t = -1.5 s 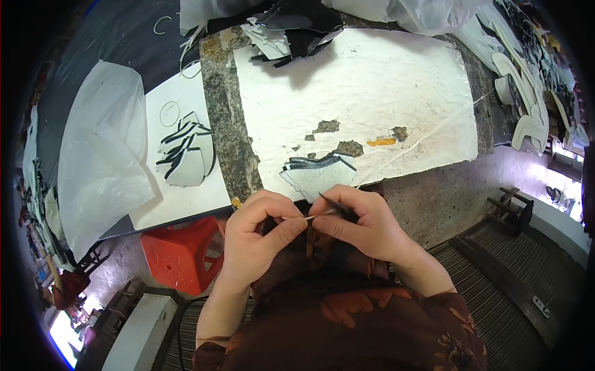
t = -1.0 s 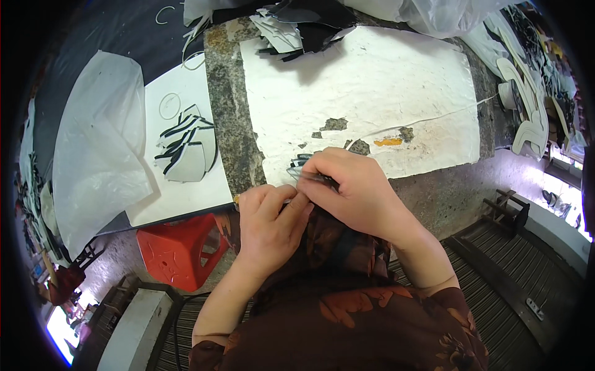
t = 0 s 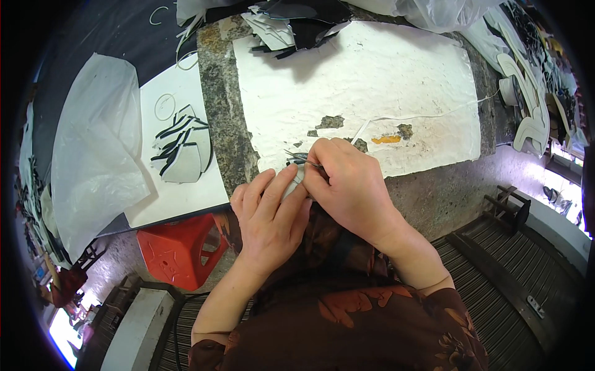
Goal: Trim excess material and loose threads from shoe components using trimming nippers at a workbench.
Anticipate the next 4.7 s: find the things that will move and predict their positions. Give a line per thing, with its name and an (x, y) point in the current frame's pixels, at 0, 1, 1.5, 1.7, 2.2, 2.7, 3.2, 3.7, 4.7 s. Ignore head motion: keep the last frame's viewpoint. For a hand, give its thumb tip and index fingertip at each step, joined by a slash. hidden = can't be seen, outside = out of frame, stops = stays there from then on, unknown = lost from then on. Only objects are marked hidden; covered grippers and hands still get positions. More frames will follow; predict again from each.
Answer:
metal trimming nippers: (307, 161) (329, 153) (346, 152) (346, 152) (348, 152) (351, 148) (356, 143) (362, 154) (360, 162)
thin white tape strip: (386, 119) (405, 118) (410, 116) (412, 116) (413, 115) (416, 115) (417, 116) (424, 118) (428, 140)
pale shoe piece with black edge: (299, 180) (316, 182) (325, 181) (325, 180) (327, 181) (328, 179) (327, 179) (327, 183) (311, 219)
left hand: (301, 202)/(302, 184) (307, 198)/(302, 169) (307, 189)/(311, 167) (304, 191)/(315, 168) (302, 194)/(322, 169) (303, 194)/(325, 170) (302, 191)/(318, 166) (305, 188)/(301, 159) (313, 201)/(314, 199)
right hand: (313, 167)/(320, 166) (326, 158)/(330, 154) (344, 155)/(348, 152) (345, 156)/(348, 152) (346, 158)/(350, 151) (347, 155)/(352, 149) (351, 151)/(356, 146) (350, 170)/(355, 160) (362, 193)/(351, 183)

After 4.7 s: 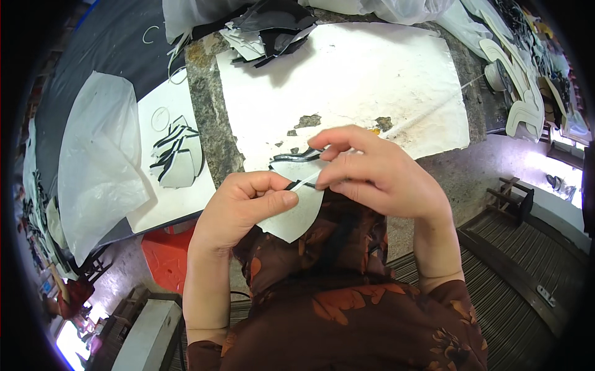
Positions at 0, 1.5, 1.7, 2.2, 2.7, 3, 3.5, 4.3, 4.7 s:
metal trimming nippers: (335, 154) (342, 159) (338, 164) (356, 162) (343, 170) (325, 196) (312, 241) (321, 173) (289, 162)
thin white tape strip: (402, 127) (411, 114) (410, 115) (413, 117) (410, 118) (422, 104) (399, 143) (382, 131) (376, 129)
pale shoe piece with black edge: (291, 211) (302, 204) (309, 207) (306, 200) (228, 189) (168, 169) stops
pale shoe piece with black edge: (293, 169) (293, 169) (293, 169) (293, 169) (293, 169) (293, 169) (293, 169) (293, 169) (274, 172)
left hand: (295, 195)/(297, 194) (307, 196)/(306, 163) (313, 201)/(309, 153) (258, 162)/(283, 145) (206, 195)/(205, 178) (146, 173)/(138, 158) (280, 200)/(290, 190) (291, 210)/(291, 186) (292, 209)/(292, 188)
right hand: (339, 184)/(326, 175) (326, 177)/(326, 168) (322, 184)/(325, 176) (330, 178)/(336, 182) (315, 180)/(310, 171) (308, 201)/(298, 196) (304, 238)/(288, 231) (298, 176)/(303, 171) (288, 167)/(295, 162)

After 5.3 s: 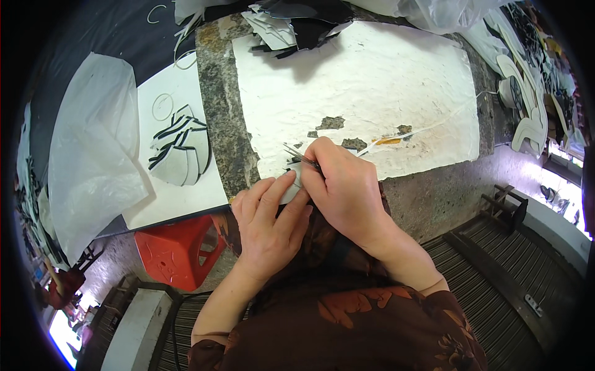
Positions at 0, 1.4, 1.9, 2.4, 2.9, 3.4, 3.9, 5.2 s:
metal trimming nippers: (305, 159) (302, 158) (327, 154) (324, 154) (331, 157) (335, 163) (349, 165) (379, 162)
thin white tape strip: (400, 136) (399, 138) (410, 135) (419, 131) (422, 135) (420, 137) (424, 151) (435, 147)
pale shoe piece with black edge: (297, 182) (295, 184) (309, 180) (308, 179) (313, 180) (316, 182) (323, 183) (327, 184)
left hand: (301, 209)/(305, 188) (304, 207)/(304, 182) (308, 204)/(301, 182) (308, 202)/(298, 179) (307, 201)/(300, 165) (304, 203)/(306, 169) (305, 201)/(318, 171) (304, 200)/(307, 160)
right hand: (306, 167)/(315, 163) (306, 164)/(313, 163) (327, 157)/(332, 155) (319, 158)/(321, 149) (330, 158)/(331, 152) (334, 164)/(336, 158) (346, 167)/(350, 162) (358, 174)/(358, 160)

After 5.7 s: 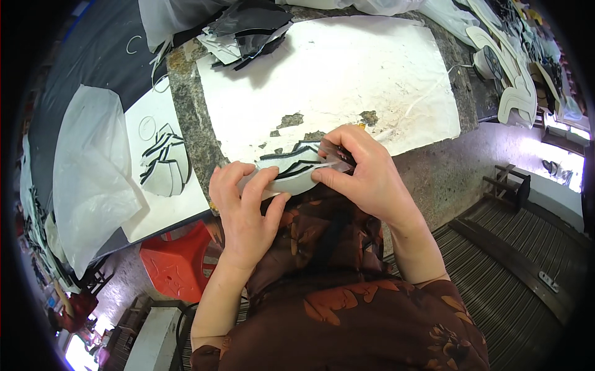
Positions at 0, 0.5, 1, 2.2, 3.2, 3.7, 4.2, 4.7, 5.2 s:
metal trimming nippers: (340, 157) (330, 171) (333, 179) (323, 185) (322, 168) (341, 171) (322, 176) (322, 180) (350, 165)
thin white tape strip: (395, 125) (396, 116) (394, 119) (400, 129) (397, 112) (406, 114) (400, 115) (403, 114) (390, 112)
pale shoe piece with black edge: (290, 182) (288, 187) (288, 197) (290, 212) (301, 210) (305, 205) (302, 205) (304, 203) (295, 213)
left hand: (281, 197)/(272, 171) (283, 200)/(278, 171) (278, 155)/(272, 161) (288, 201)/(290, 196) (300, 200)/(307, 182) (308, 196)/(306, 185) (304, 195)/(306, 181) (308, 196)/(311, 179) (290, 208)/(298, 192)
right hand: (318, 166)/(330, 153) (312, 182)/(317, 167) (313, 197)/(316, 181) (341, 187)/(323, 174) (324, 180)/(319, 168) (320, 186)/(321, 181) (322, 189)/(318, 171) (324, 193)/(322, 175) (326, 178)/(329, 165)

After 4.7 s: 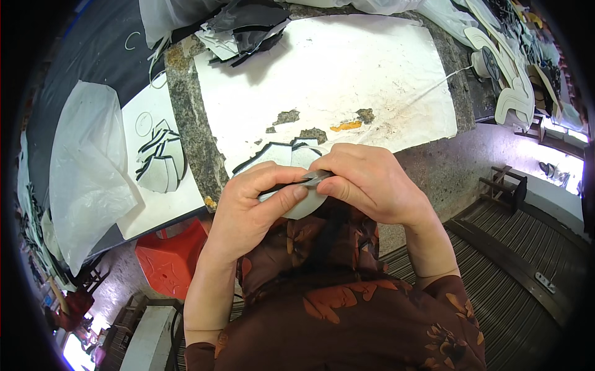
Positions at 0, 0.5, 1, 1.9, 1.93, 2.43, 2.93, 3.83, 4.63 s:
metal trimming nippers: (317, 176) (345, 162) (301, 223) (315, 190) (315, 187) (256, 165) (255, 164) (273, 150) (285, 149)
thin white tape strip: (400, 111) (386, 109) (380, 122) (367, 141) (363, 141) (346, 100) (345, 105) (355, 100) (361, 97)
pale shoe piece with black edge: (299, 200) (289, 210) (158, 176) stops
pale shoe piece with black edge: (270, 157) (270, 157) (270, 157) (270, 157) (270, 157) (270, 157) (245, 185) (261, 176) (268, 173)
left hand: (303, 192)/(306, 176) (285, 204)/(293, 189) (181, 202)/(173, 153) (267, 214)/(264, 197) (265, 211)/(262, 193) (269, 210)/(264, 193) (265, 209)/(263, 189) (274, 202)/(253, 172) (269, 187)/(259, 167)
right hand: (319, 190)/(318, 172) (321, 174)/(325, 162) (300, 220)/(283, 214) (289, 202)/(289, 195) (286, 202)/(287, 196) (255, 169)/(260, 164) (257, 168)/(260, 160) (272, 151)/(280, 150) (282, 149)/(292, 148)

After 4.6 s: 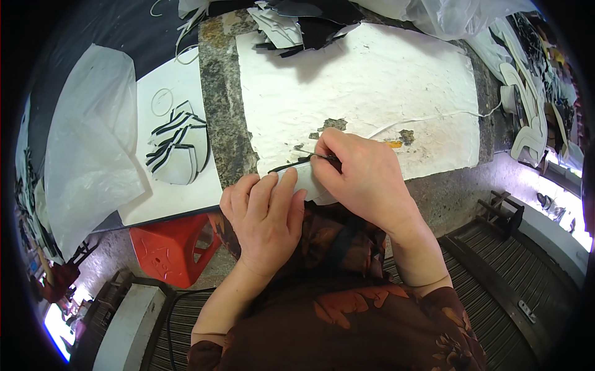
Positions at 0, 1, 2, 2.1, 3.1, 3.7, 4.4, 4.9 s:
metal trimming nippers: (323, 158) (331, 149) (340, 157) (341, 156) (370, 184) (356, 190) (352, 172) (355, 189)
thin white tape strip: (409, 121) (416, 119) (423, 121) (423, 121) (442, 137) (431, 140) (441, 135) hidden
pale shoe piece with black edge: (305, 182) (310, 182) (310, 180) (308, 180) (316, 215) (329, 218) (335, 213) (226, 203)
left hand: (299, 193)/(292, 172) (294, 201)/(309, 172) (295, 191)/(289, 159) (296, 190)/(288, 158) (305, 195)/(303, 200) (321, 203)/(329, 184) (325, 201)/(333, 183) (229, 195)/(231, 163)
right hand: (320, 157)/(330, 157) (330, 150)/(338, 149) (325, 173)/(325, 148) (325, 171)/(325, 146) (349, 191)/(334, 181) (358, 197)/(346, 180) (354, 188)/(345, 169) (339, 194)/(337, 190)

